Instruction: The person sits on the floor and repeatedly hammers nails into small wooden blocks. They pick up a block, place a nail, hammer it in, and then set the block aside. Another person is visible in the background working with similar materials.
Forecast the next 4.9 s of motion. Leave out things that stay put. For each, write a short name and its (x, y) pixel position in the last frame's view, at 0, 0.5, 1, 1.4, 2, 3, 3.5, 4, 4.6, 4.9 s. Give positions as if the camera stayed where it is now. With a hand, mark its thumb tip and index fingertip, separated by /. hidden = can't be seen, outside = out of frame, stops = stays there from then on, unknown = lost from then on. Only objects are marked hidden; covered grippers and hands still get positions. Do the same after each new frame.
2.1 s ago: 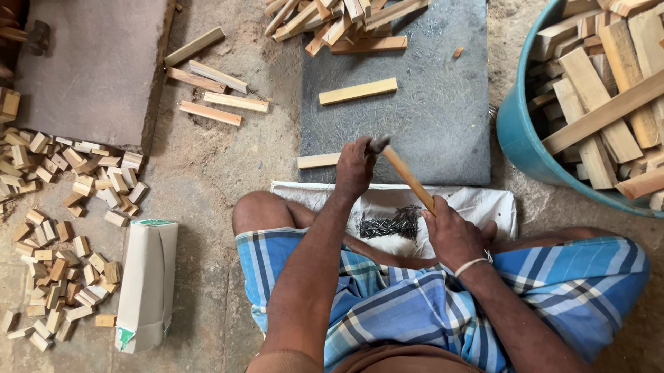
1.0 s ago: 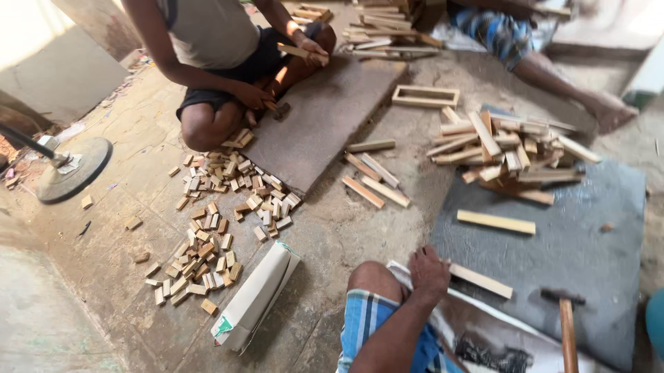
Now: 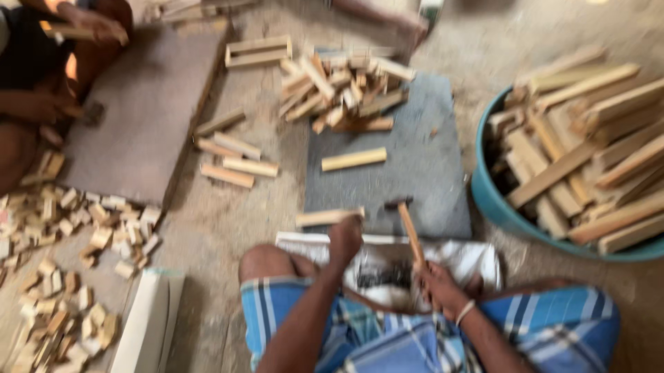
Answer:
hammer with wooden handle: (413, 240) (412, 239) (399, 235) (417, 242) (434, 245) (417, 239) (422, 231) (420, 239) (416, 233) (406, 235)
pale whitish wooden strip: (330, 217) (328, 220) (328, 222) (328, 221) (244, 154) stops
yellowish wooden strip: (354, 160) (354, 160) (354, 160) (354, 160) (355, 162) (346, 213) (346, 213) (339, 218) stops
left hand: (358, 225)/(361, 218) (364, 215)/(361, 203) (365, 217)/(361, 205) (361, 224)/(356, 201) (338, 175)/(332, 157) (392, 269)/(395, 260) (394, 272)/(400, 258) (351, 218)/(354, 212) (371, 219)/(367, 205) (372, 217)/(367, 202)
right hand: (416, 266)/(413, 270) (414, 268)/(416, 277) (413, 268)/(421, 261) (418, 270)/(426, 255) (430, 279)/(433, 287) (419, 270)/(421, 274) (420, 261)/(421, 265) (417, 272)/(417, 269) (424, 274)/(432, 269) (421, 272)/(431, 262)

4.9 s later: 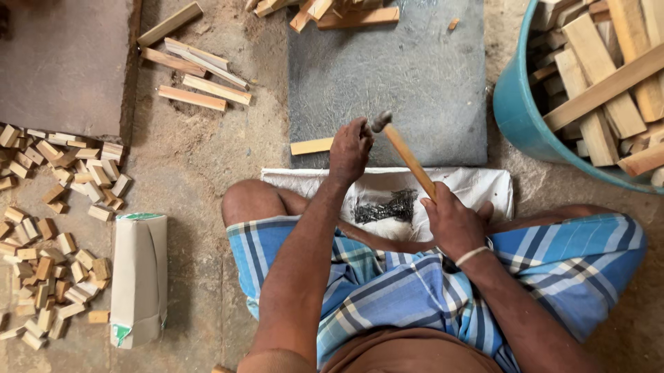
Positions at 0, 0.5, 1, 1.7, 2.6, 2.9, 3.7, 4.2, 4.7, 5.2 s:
hammer with wooden handle: (409, 159) (415, 155) (438, 164) (419, 154) (418, 156) (422, 159) (455, 158) (436, 173) (452, 201) (452, 201)
yellowish wooden strip: (328, 144) (332, 143) (346, 129) (329, 133) (329, 133) (329, 137) (330, 138) (302, 133) (212, 76) (212, 76)
left hand: (370, 138)/(364, 120) (365, 140)/(359, 111) (321, 131)/(301, 119) (390, 202)/(393, 196) (363, 149)/(361, 141) (367, 133)/(363, 116) (366, 140)/(357, 112) (331, 133)/(342, 118) (329, 175)/(311, 140) (348, 154)/(339, 118)
right hand: (424, 200)/(436, 188) (432, 199)/(443, 193) (436, 197)/(438, 205) (417, 189)/(420, 199) (419, 189)/(415, 193) (421, 193)/(424, 203) (448, 203)/(459, 186) (439, 212)/(448, 202) (631, 6)/outside outside

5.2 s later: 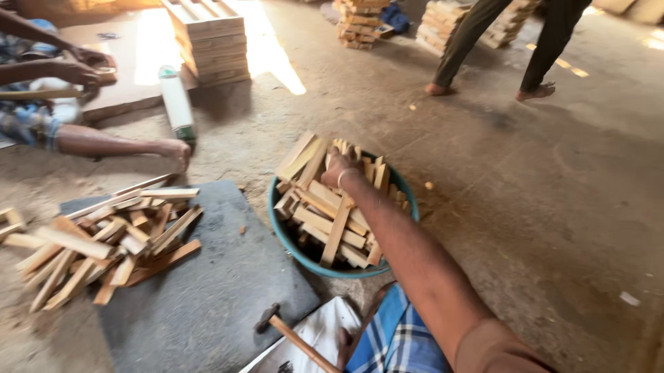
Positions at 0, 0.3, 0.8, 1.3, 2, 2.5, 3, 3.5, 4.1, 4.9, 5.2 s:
hammer with wooden handle: (301, 345) (301, 345) (301, 345) (301, 345) (286, 341) (284, 338) (277, 335) (270, 336) (273, 340) (247, 350) (259, 337)
bunch of wooden strips: (343, 155) (342, 163) (229, 299) (178, 339) (162, 315) stops
light orange wooden strip: hidden hidden hidden hidden (173, 302) outside stops
left hand: outside/(182, 349) outside/(186, 357) outside/(220, 366) outside (178, 322)/(176, 312) outside/(192, 370) outside/(282, 362) outside/(264, 359) (191, 371)/(192, 358) (215, 350)/(202, 340) (219, 354)/(197, 336)
right hand: (325, 182)/(332, 146) (335, 192)/(344, 147) (271, 309)/(226, 301) (228, 356)/(199, 342) (312, 369)/(308, 342) (308, 355)/(301, 333) (292, 350)/(285, 339) (292, 350)/(293, 350) (294, 364)/(288, 356) (288, 368)/(287, 345) (300, 359)/(297, 338)

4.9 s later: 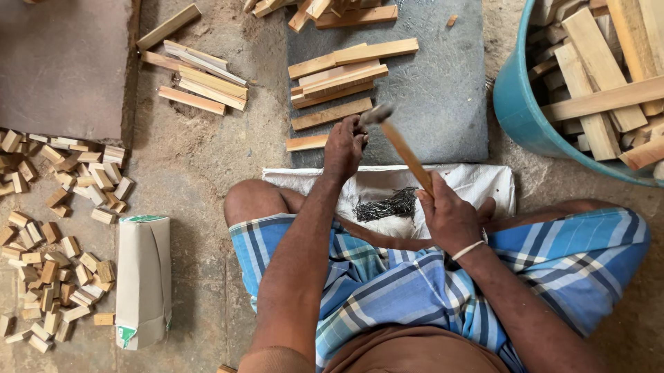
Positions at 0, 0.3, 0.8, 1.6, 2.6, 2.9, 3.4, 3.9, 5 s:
hammer with wooden handle: (406, 153) (427, 149) (429, 153) (408, 168) (420, 160) (421, 161) (400, 159) (400, 159) (418, 161)
light orange wooden strip: (325, 141) (326, 139) (330, 138) (323, 140) (322, 141) (323, 144) (323, 145) (324, 144) (209, 94)
left hand: (364, 135)/(358, 120) (366, 140)/(356, 113) (367, 125)/(364, 106) (392, 202)/(398, 195) (342, 146)/(345, 138) (362, 138)/(359, 123) (362, 140)/(358, 126) (363, 145)/(359, 124) (395, 203)/(403, 191)
right hand: (421, 193)/(431, 175) (438, 195)/(446, 175) (433, 193)/(435, 195) (416, 202)/(418, 210) (425, 191)/(419, 193) (423, 192)/(425, 202) (421, 197)/(431, 180) (425, 196)/(432, 184) (426, 195)/(427, 204)

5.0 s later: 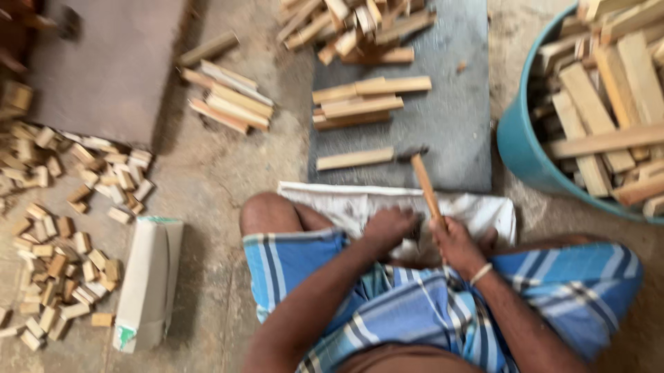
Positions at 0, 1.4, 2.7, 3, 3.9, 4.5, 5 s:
hammer with wooden handle: (426, 189) (434, 189) (439, 190) (443, 192) (420, 181) (429, 185) (406, 187)
brown wooden strip: (355, 159) (346, 160) (343, 163) (370, 145) hidden hidden hidden
left hand: (400, 229)/(409, 218) (371, 160)/(370, 147) (379, 155)/(381, 143) (337, 140)/(320, 134) (387, 205)/(390, 201) (372, 163)/(371, 148) (372, 165)/(371, 150)
right hand: (431, 223)/(431, 232) (430, 224)/(428, 228) (441, 225)/(443, 236) (441, 224)/(443, 236) (418, 216)/(419, 220) (428, 220)/(432, 231) (423, 221)/(435, 214)

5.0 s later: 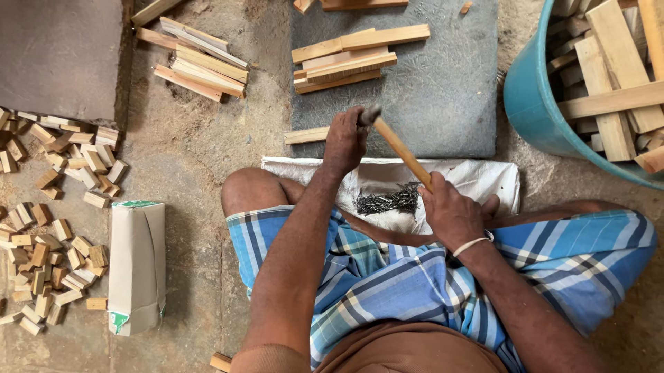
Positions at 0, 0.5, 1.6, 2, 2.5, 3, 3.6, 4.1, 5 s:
hammer with wooden handle: (402, 152) (412, 145) (443, 150) (443, 149) (439, 146) (410, 151) (424, 147) (427, 152) (470, 161)
pale tan wooden strip: (324, 134) (325, 132) (210, 79) stops
two-tone brown and cream wooden strip: hidden hidden (355, 125) (353, 114) (363, 117) (333, 130) stops
left hand: (364, 128)/(362, 111) (368, 135)/(360, 107) (331, 128)/(333, 119) (348, 129)/(350, 116) (347, 134)/(351, 125) (388, 182)/(397, 170) (396, 184)/(395, 171) (366, 125)/(368, 108) (360, 130)/(364, 108)
right hand: (420, 189)/(432, 181) (432, 192)/(443, 184) (439, 191)/(443, 201) (437, 187)/(442, 198) (433, 186)/(436, 193) (413, 186)/(417, 192) (423, 187)/(426, 190) (428, 188)/(427, 194) (456, 203)/(463, 196)

